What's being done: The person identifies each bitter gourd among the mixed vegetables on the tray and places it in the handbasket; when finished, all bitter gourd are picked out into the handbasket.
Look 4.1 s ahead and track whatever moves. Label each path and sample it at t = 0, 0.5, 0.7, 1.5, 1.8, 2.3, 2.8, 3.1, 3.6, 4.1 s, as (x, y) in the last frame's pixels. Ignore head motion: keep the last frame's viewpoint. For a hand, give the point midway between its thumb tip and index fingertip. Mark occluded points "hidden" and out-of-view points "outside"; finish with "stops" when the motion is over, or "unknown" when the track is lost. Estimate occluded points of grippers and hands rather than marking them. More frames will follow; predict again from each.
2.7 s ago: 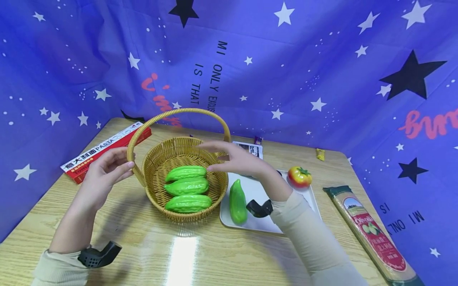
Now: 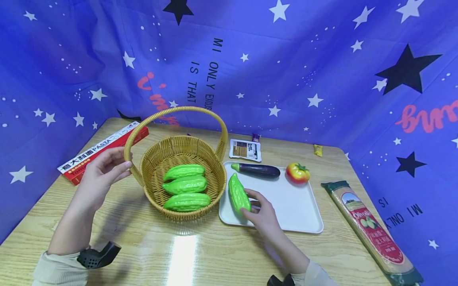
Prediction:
green bitter gourd: (239, 196) (245, 189) (245, 186) (245, 175) (239, 171) (223, 166) (206, 160) (199, 156) (186, 152) (183, 151)
right hand: (249, 197) (255, 191) (256, 189) (256, 180) (250, 176) (236, 170) (220, 163) (213, 159) (202, 152) (198, 149)

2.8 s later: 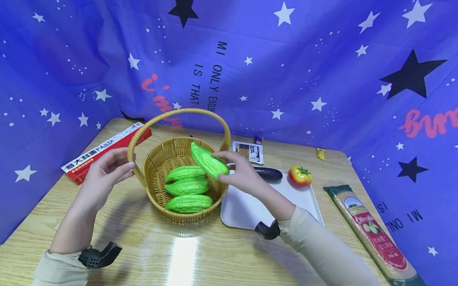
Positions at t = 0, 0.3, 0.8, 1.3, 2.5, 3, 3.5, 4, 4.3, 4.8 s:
green bitter gourd: (209, 162) (201, 158) (189, 154) (185, 152) (186, 161) stops
right hand: (223, 165) (216, 161) (205, 154) (200, 151) (201, 157) (201, 156) (199, 152) (203, 150) (209, 153) (224, 158)

